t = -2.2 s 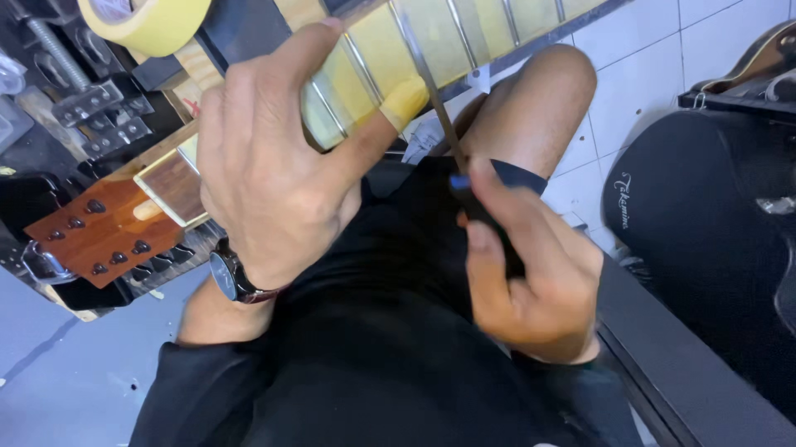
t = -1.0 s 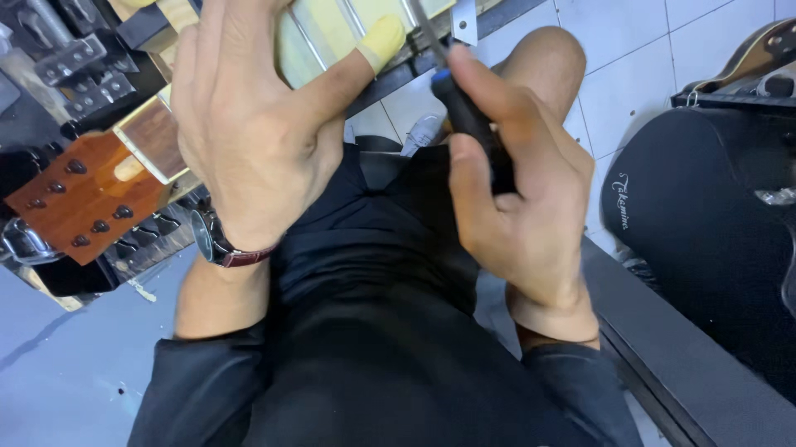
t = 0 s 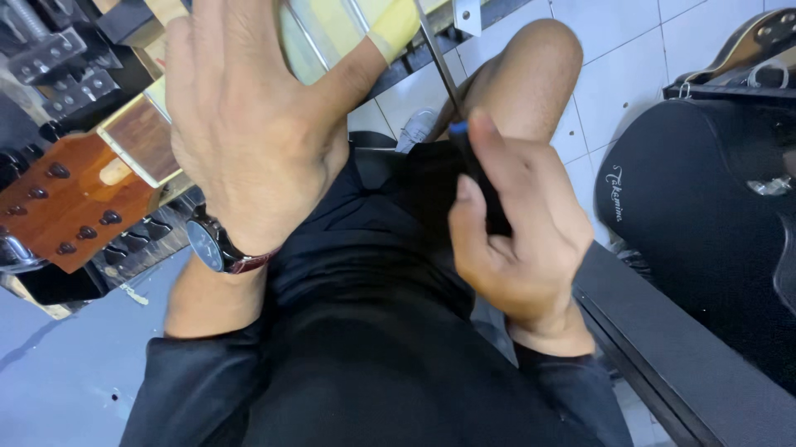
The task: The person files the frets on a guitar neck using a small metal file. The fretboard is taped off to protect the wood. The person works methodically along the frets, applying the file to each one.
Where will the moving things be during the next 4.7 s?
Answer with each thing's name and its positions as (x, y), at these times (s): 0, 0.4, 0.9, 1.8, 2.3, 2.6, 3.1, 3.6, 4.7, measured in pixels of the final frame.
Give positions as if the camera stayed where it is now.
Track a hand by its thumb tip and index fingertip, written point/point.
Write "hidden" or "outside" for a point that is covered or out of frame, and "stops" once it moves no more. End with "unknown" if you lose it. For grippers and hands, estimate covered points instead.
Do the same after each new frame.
metal file with black and blue handle: (458, 112) (448, 82) (474, 149) (474, 152) (552, 99) (472, 135) (488, 143) (477, 132) (445, 55)
left hand: (338, 19)/(374, 22) (370, 33)/outside (375, 35)/outside (368, 34)/outside (324, 41)/(334, 23) (350, 28)/(379, 41) (368, 27)/outside (372, 30)/outside (361, 28)/(387, 22)
right hand: (477, 172)/(484, 123) (467, 154)/(471, 90) (498, 215)/(484, 173) (492, 213)/(492, 172) (552, 175)/(587, 103) (508, 194)/(495, 141) (522, 198)/(512, 147) (514, 191)/(494, 140) (484, 123)/(464, 47)

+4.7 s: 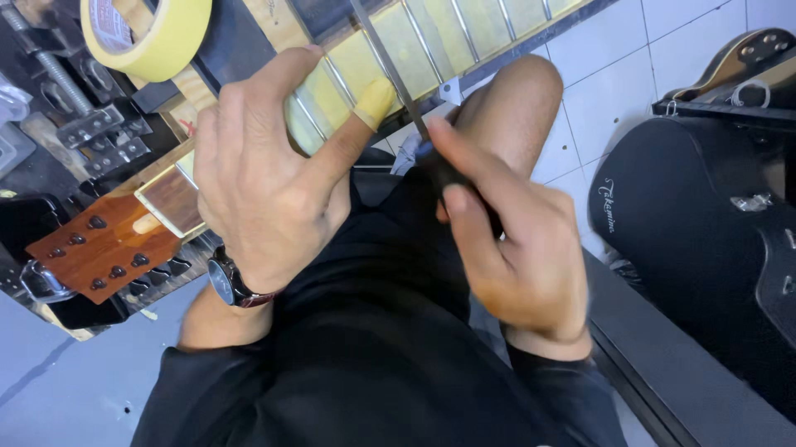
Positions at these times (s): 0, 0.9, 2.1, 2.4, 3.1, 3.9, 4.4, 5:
metal file with black and blue handle: (423, 133) (443, 170) (427, 142) (467, 209) (458, 183) (461, 197) (450, 197) (410, 118)
left hand: (352, 110)/(374, 109) (366, 118)/(375, 116) (363, 104)/(366, 108) (361, 113)/(377, 113) (368, 128)/(358, 99) (357, 127)/(349, 136) (344, 98)/(369, 118) (314, 107)/(349, 117)
right hand: (456, 189)/(439, 126) (472, 232)/(472, 177) (452, 201)/(449, 141) (494, 260)/(490, 212) (484, 239)/(482, 187) (473, 258)/(482, 209) (459, 246)/(445, 223) (428, 184)/(418, 127)

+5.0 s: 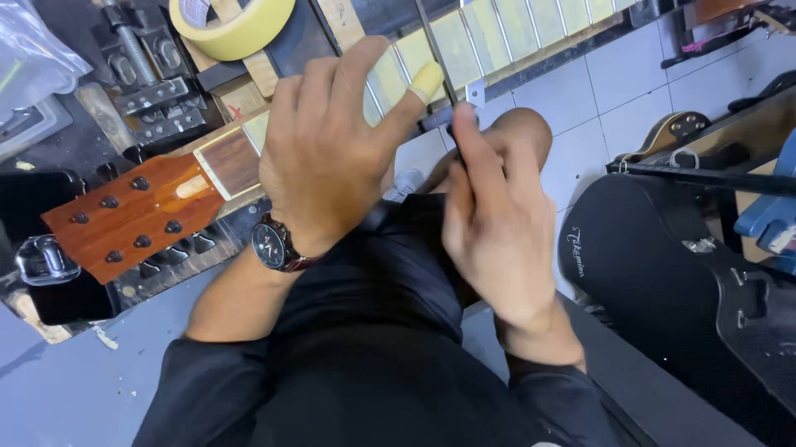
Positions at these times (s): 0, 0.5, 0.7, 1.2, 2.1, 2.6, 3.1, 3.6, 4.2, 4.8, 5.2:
metal file with black and blue handle: (454, 106) (523, 201) (456, 202) (453, 226) (396, 215) (367, 162) (363, 154) (397, 228) (386, 207) (358, 144) (361, 146)
left hand: (383, 83)/(410, 94) (262, 152)/(261, 136) (238, 139)/(237, 130) (299, 155)/(271, 151) (306, 157)/(279, 99) (309, 154)/(280, 98) (308, 161)/(283, 102) (320, 156)/(283, 95) (324, 159)/(287, 97) (316, 155)/(291, 92) (310, 145)/(313, 144)
right hand: (461, 169)/(464, 110) (518, 245)/(549, 211) (451, 230)/(472, 198) (449, 272)/(470, 226) (418, 265)/(421, 215) (394, 209)/(389, 161) (394, 201)/(386, 155) (421, 273)/(413, 233) (405, 250)/(400, 210) (392, 199)/(381, 146) (391, 194)/(383, 142)

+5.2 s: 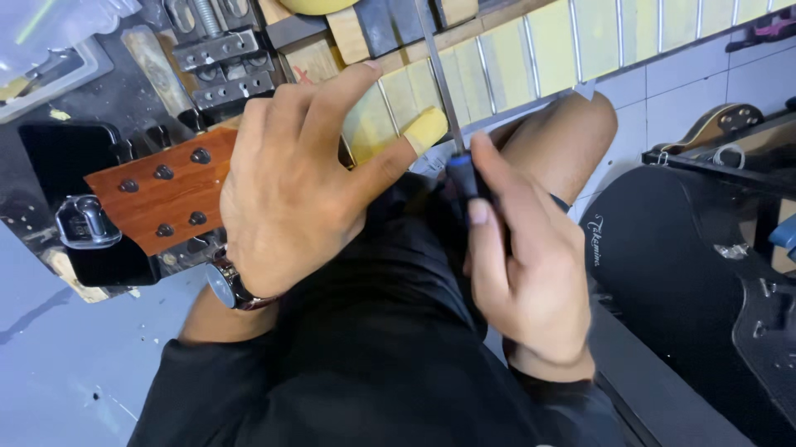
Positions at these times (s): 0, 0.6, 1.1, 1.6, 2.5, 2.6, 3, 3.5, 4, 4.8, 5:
metal file with black and blue handle: (456, 144) (458, 156) (510, 236) (462, 224) (453, 210) (461, 210) (499, 222) (470, 229) (471, 228) (464, 191) (462, 182)
left hand: (390, 132)/(401, 136) (372, 118)/(402, 132) (390, 141)/(387, 132) (331, 187)/(337, 179) (364, 151)/(348, 147) (370, 151)/(352, 146) (416, 134)/(406, 137) (394, 128)/(406, 143) (403, 128)/(419, 132) (402, 133)/(421, 125) (401, 129)/(423, 121)
right hand: (485, 204)/(483, 143) (487, 216)/(485, 155) (500, 294)/(537, 232) (464, 281)/(481, 213) (461, 264)/(471, 201) (472, 265)/(486, 201) (507, 277)/(527, 228) (472, 283)/(476, 248) (474, 282)/(482, 246) (467, 260)/(472, 211) (466, 254)/(463, 198)

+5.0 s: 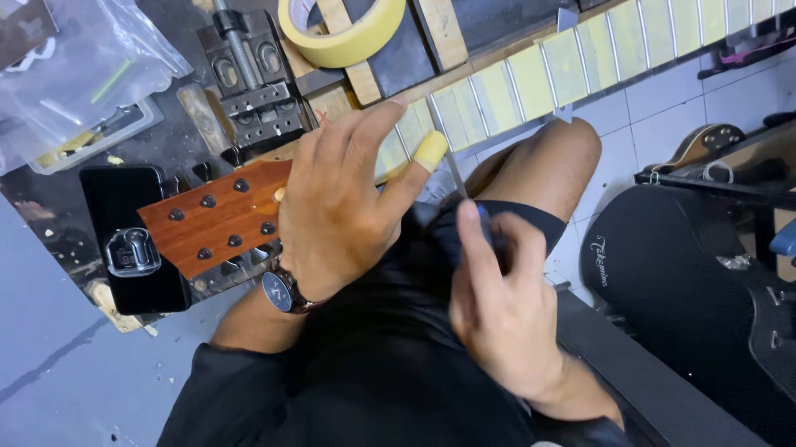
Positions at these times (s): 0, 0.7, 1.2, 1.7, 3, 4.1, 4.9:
metal file with black and blue handle: (464, 197) (476, 235) (471, 224) (488, 191) (479, 223) (485, 233) (458, 172)
left hand: (409, 151)/(427, 143) (416, 152)/(420, 155) (409, 145)/(408, 156) (403, 145)/(410, 155) (414, 145)/(416, 148) (402, 151)/(422, 166) (426, 161)/(413, 173)
right hand: (473, 263)/(466, 210) (486, 286)/(492, 247) (479, 283)/(483, 234) (508, 245)/(518, 193) (510, 269)/(499, 217) (513, 281)/(501, 230) (472, 229)/(468, 175)

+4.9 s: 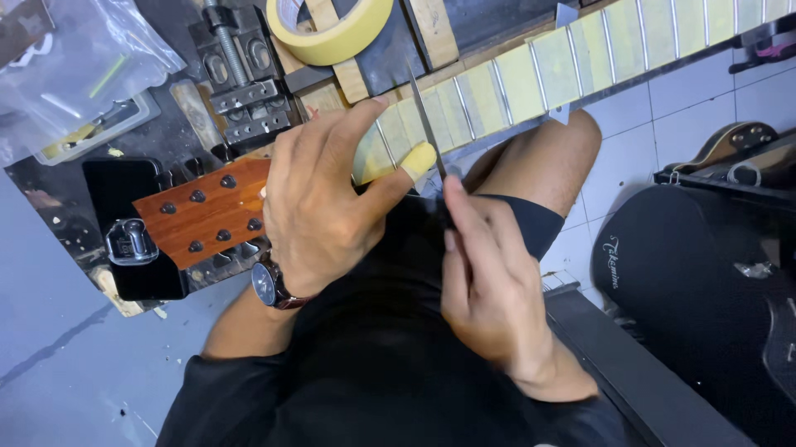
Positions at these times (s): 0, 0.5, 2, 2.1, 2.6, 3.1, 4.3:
metal file with black and blue handle: (444, 176) (437, 154) (471, 254) (466, 240) (460, 236) (447, 195) (457, 225)
left hand: (409, 166)/(397, 178) (411, 161)/(397, 155) (410, 165)/(377, 116) (410, 165)/(377, 117) (394, 165)/(394, 169) (394, 147)/(399, 161) (388, 148)/(406, 161)
right hand: (458, 234)/(454, 180) (461, 216)/(455, 159) (482, 303)/(488, 258) (478, 292)/(481, 245) (481, 288)/(476, 247) (456, 247)/(448, 208) (467, 269)/(477, 232)

